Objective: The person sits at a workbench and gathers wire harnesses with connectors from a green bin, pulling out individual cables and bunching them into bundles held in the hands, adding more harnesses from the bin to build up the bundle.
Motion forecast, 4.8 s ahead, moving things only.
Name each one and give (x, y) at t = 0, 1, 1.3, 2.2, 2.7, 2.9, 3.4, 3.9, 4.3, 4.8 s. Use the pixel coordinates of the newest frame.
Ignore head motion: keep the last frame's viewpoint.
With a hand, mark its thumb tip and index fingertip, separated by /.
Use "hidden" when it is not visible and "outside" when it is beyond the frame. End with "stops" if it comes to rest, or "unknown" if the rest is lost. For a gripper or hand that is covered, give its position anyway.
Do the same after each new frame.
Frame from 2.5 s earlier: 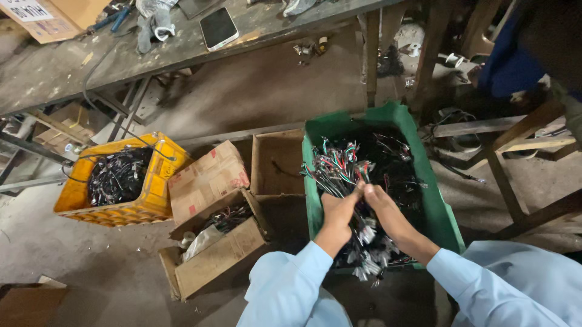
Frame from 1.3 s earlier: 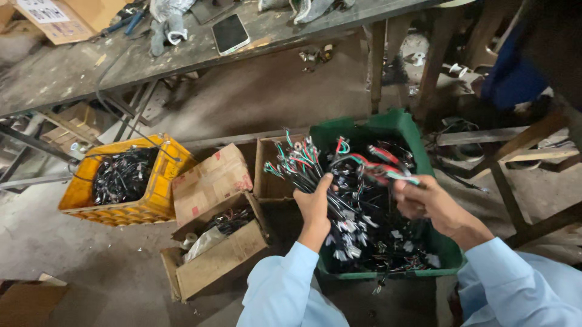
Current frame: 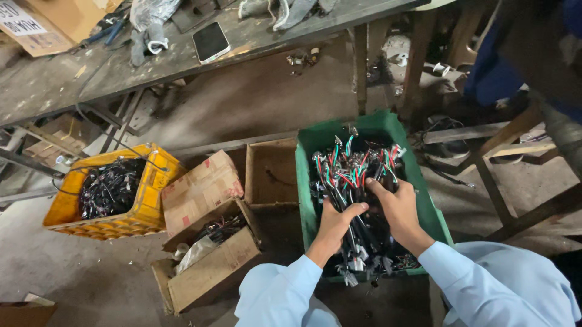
bundle of black wire harnesses: (346, 211) (339, 202) (340, 205) (338, 205) (345, 204) (343, 204) (337, 202) (338, 203) (346, 205) (352, 203)
bundle of black wire harnesses: (387, 186) (390, 183) (381, 190) (384, 190) (389, 187) (385, 190) (405, 182) (416, 182) (391, 191) (409, 181)
left hand: (365, 206)/(358, 190) (351, 191)/(349, 186) (354, 193)/(353, 185) (346, 193)/(344, 188) (356, 190)/(356, 185) (358, 193)/(350, 187) (343, 186)/(349, 186) (340, 184)/(347, 184) (355, 191)/(356, 183) (367, 191)/(366, 182)
right hand: (370, 181)/(370, 187) (380, 169)/(378, 185) (362, 190)/(359, 193) (372, 186)/(376, 200) (371, 193)/(371, 191) (368, 191)/(369, 196) (396, 168)/(393, 177) (401, 168)/(407, 186) (370, 197)/(367, 192) (384, 189)/(382, 181)

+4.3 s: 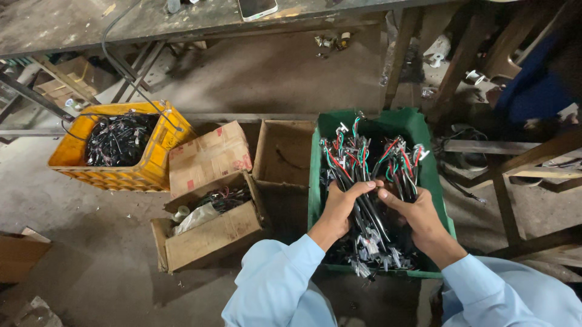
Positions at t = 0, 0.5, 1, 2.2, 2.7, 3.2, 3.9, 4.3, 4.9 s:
bundle of black wire harnesses: (358, 198) (364, 197) (363, 197) (363, 207) (342, 192) (348, 199) (342, 192) (349, 200) (347, 203)
bundle of black wire harnesses: (406, 193) (428, 185) (448, 182) (406, 191) (416, 187) (419, 187) (462, 182) (396, 193) (454, 186)
left hand: (370, 186)/(373, 178) (382, 188)/(383, 179) (383, 186)/(378, 186) (380, 195)/(379, 185) (354, 178)/(353, 173) (363, 187)/(362, 181) (354, 179)/(349, 175) (362, 181)/(361, 180) (365, 199)/(366, 198)
right hand: (383, 195)/(381, 189) (400, 189)/(399, 180) (416, 182)/(425, 174) (388, 191)/(388, 197) (407, 179)/(401, 180) (393, 188)/(393, 182) (468, 152)/(459, 174) (374, 197)/(377, 198) (447, 169)/(449, 171)

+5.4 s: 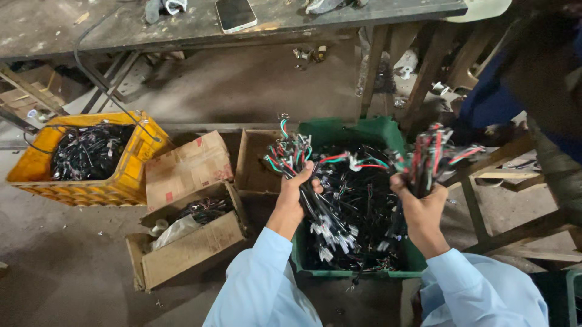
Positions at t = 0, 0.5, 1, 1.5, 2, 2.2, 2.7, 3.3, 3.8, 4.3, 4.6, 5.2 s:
bundle of black wire harnesses: (307, 189) (292, 187) (336, 197) (333, 197) (312, 195) (307, 195) (336, 211) (330, 214) (312, 209) (339, 210) (333, 208) (340, 208)
bundle of black wire harnesses: (418, 186) (405, 192) (388, 193) (388, 194) (391, 196) (399, 193) (383, 202) (367, 206) (401, 196) (376, 202) (387, 197) (387, 202)
left hand: (310, 164)/(308, 164) (295, 161)/(295, 163) (349, 183)/(346, 179) (341, 179)/(338, 174) (317, 172)/(320, 178) (310, 175)/(313, 176) (354, 198)/(349, 190) (342, 193)/(339, 188) (301, 192)/(308, 183) (351, 195)/(346, 186) (346, 190)/(342, 187) (355, 196)/(355, 199)
right hand: (392, 179)/(395, 178) (383, 189)/(386, 194) (376, 186)/(373, 191) (377, 186)/(372, 189) (376, 190)/(377, 191) (394, 183)/(389, 188) (357, 210)/(361, 204) (349, 208)/(352, 211) (382, 189)/(389, 198) (354, 207)/(357, 203) (369, 193)/(369, 193) (373, 188)/(370, 193)

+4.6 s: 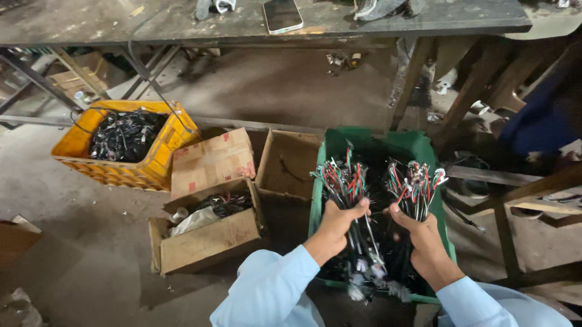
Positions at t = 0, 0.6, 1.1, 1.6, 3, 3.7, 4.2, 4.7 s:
bundle of black wire harnesses: (353, 220) (360, 221) (356, 217) (352, 216) (362, 228) (358, 232) (350, 218) (355, 211)
bundle of black wire harnesses: (411, 216) (411, 221) (404, 217) (408, 222) (406, 227) (400, 230) (407, 219) (418, 212)
left hand: (369, 203)/(365, 199) (377, 210)/(377, 213) (381, 215)/(380, 210) (360, 196)/(367, 199) (383, 225)/(384, 215) (369, 216)/(376, 208) (363, 203)/(362, 203) (360, 194)/(370, 201)
right hand: (392, 210)/(392, 210) (398, 205)/(393, 209) (388, 208)/(381, 205) (390, 209)/(394, 208) (385, 216)/(389, 215) (371, 228)/(374, 219) (387, 213)/(388, 209) (403, 195)/(402, 201)

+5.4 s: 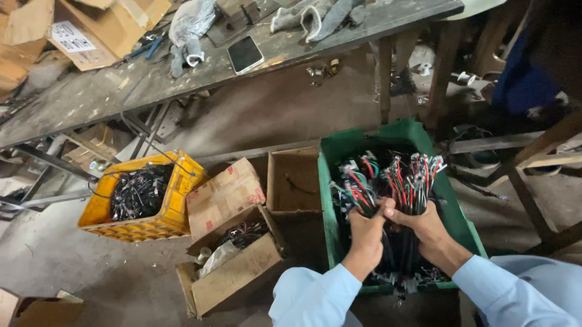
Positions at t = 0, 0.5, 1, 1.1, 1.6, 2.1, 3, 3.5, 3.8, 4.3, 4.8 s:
bundle of black wire harnesses: (366, 207) (364, 208) (370, 207) (369, 208) (359, 211) (351, 209) (358, 214) (361, 212) (361, 214) (359, 209) (354, 211)
bundle of black wire harnesses: (409, 211) (434, 202) (432, 203) (431, 202) (404, 216) (436, 201) (411, 214) (408, 217) (406, 217) (400, 219) (396, 219)
left hand: (391, 202)/(385, 203) (373, 192)/(370, 186) (383, 196)/(385, 200) (375, 192)/(376, 194) (381, 200)/(374, 196) (350, 189)/(357, 190) (354, 191)/(362, 190) (376, 204)/(381, 207) (381, 207)/(378, 213) (378, 201)/(379, 207) (350, 189)/(376, 189)
right hand: (387, 211)/(384, 202) (422, 189)/(420, 187) (412, 196)/(413, 187) (413, 195)/(412, 186) (383, 227)/(381, 216) (410, 197)/(411, 192) (390, 217)/(388, 205) (392, 219)/(385, 206) (391, 222)/(385, 210) (380, 227)/(377, 209) (376, 228)/(374, 212)

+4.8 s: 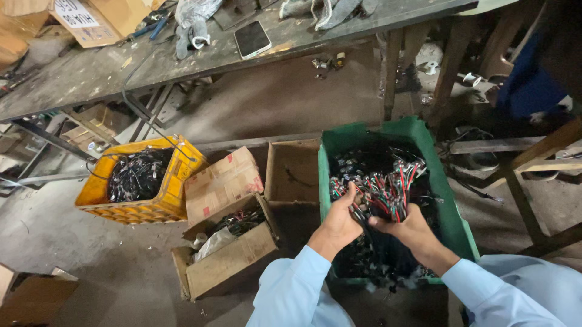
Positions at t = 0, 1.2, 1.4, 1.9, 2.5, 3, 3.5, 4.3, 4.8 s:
bundle of black wire harnesses: (391, 214) (380, 214) (382, 219) (368, 218) (552, 272) outside outside hidden hidden
left hand: (348, 182)/(374, 184) (360, 193)/(372, 193) (361, 193)/(375, 194) (341, 184)/(374, 193) (299, 167)/(308, 180) unknown
right hand: (372, 222)/(370, 206) (367, 224)/(366, 211) (368, 226)/(367, 210) (357, 238)/(359, 220) outside outside outside (479, 244)/(481, 227) (401, 284)/(399, 281)

